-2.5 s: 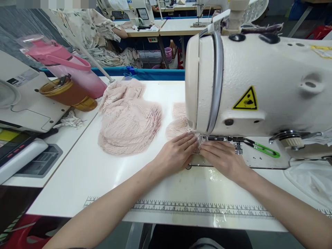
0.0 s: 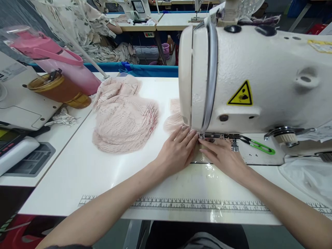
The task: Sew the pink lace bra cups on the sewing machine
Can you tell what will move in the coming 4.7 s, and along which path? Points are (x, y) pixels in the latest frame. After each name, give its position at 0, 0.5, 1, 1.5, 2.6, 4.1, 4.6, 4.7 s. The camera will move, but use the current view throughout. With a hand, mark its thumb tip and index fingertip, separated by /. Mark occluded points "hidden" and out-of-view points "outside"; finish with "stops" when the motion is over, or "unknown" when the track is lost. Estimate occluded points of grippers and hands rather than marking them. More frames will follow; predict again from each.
pink lace bra cup: (125, 122) (125, 122) (125, 122) (128, 135) (113, 185) (189, 162) stops
left hand: (194, 149)/(198, 137) (194, 149)/(198, 136) (185, 138)/(187, 131) (133, 133)/(127, 127) (94, 149)/(99, 145) (201, 153)/(205, 141) stops
right hand: (204, 148)/(200, 141) (206, 147)/(202, 139) (211, 143)/(211, 141) (212, 144)/(211, 142) (213, 140)/(211, 140) (211, 143)/(208, 141) (214, 145)/(206, 138) (214, 145)/(205, 137)

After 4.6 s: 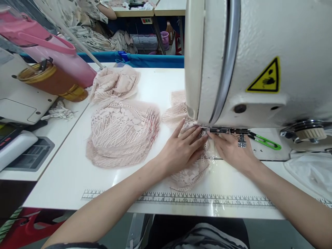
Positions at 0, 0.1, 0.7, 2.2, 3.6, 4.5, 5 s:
pink lace bra cup: (191, 158) (190, 158) (191, 159) (190, 143) (192, 140) (187, 138) (184, 133)
left hand: (204, 149)/(208, 136) (204, 149)/(208, 136) (203, 154)/(209, 145) (196, 154)/(193, 163) (206, 164)/(207, 140) (200, 159)/(201, 150) (191, 149)/(197, 144)
right hand: (217, 139)/(209, 132) (217, 139)/(207, 132) (224, 145)/(213, 151) (211, 158)/(206, 159) (212, 151)/(209, 154) (211, 151)/(204, 155) (208, 150)/(199, 152)

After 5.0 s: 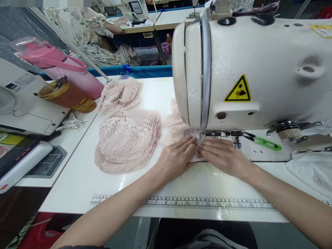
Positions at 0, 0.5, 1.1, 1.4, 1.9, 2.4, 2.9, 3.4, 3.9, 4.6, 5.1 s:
pink lace bra cup: (183, 138) (182, 136) (186, 136) (185, 137) (185, 133) (182, 132) (182, 131) (182, 129) stops
left hand: (191, 152)/(197, 148) (193, 151)/(196, 147) (197, 153)/(202, 141) (198, 152)/(203, 140) (199, 152)/(204, 147) (194, 149)/(199, 147) (192, 148)/(201, 141) (195, 149)/(200, 139) (197, 150)/(201, 139) (198, 150)/(204, 140) (199, 151)/(205, 147)
right hand: (208, 152)/(199, 155) (209, 147)/(203, 149) (216, 143)/(208, 143) (215, 142)/(207, 141) (213, 145)/(205, 140) (208, 146)/(202, 147) (207, 150)/(199, 153) (207, 149)/(202, 154) unknown

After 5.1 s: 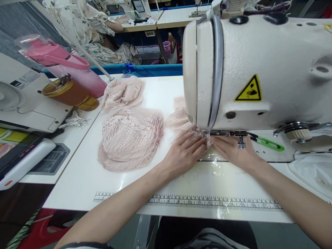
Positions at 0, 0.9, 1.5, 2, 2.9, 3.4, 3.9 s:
left hand: (202, 150)/(207, 146) (199, 150)/(207, 142) (198, 148)/(204, 139) (199, 148)/(204, 138) (199, 147)/(206, 137) (197, 148)/(203, 142) (194, 145)/(201, 138)
right hand: (218, 141)/(210, 143) (212, 150)/(204, 153) (211, 149)/(203, 153) (214, 146)/(206, 150) (216, 138)/(211, 141) (211, 149)/(206, 145) (208, 149)/(204, 141)

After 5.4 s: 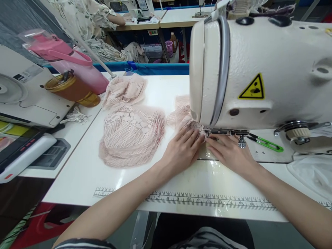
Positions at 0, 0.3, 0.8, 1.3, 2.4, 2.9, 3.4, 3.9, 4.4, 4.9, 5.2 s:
pink lace bra cup: (186, 121) (185, 121) (184, 121) hidden (179, 108) stops
pink lace bra cup: (132, 133) (132, 133) (132, 133) (132, 133) (197, 174) (192, 151) (190, 150) (190, 151) (193, 143) (193, 142) (194, 140)
right hand: (210, 145)/(208, 139) (211, 144)/(208, 137) (214, 141)/(212, 136) (216, 143)/(216, 136) (225, 147)/(210, 149) (225, 145)/(215, 147) (220, 142)/(210, 140) (223, 142)/(212, 143) (222, 144)/(212, 144) (216, 152)/(211, 155) (215, 152)/(211, 153)

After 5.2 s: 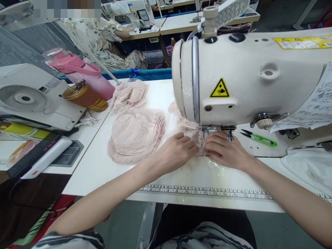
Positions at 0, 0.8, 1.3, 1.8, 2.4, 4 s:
pink lace bra cup: (190, 137) (188, 133) (189, 133) (189, 132) (189, 131) (187, 128)
left hand: (187, 145)/(192, 152) (197, 148)/(206, 138) (194, 147)/(203, 138) (191, 145)/(202, 136) (193, 145)/(202, 135) (192, 146)/(200, 139)
right hand: (209, 147)/(206, 149) (209, 144)/(204, 150) (204, 148)/(200, 149) (203, 147)/(199, 148) (208, 144)/(201, 146) (210, 142)/(201, 144)

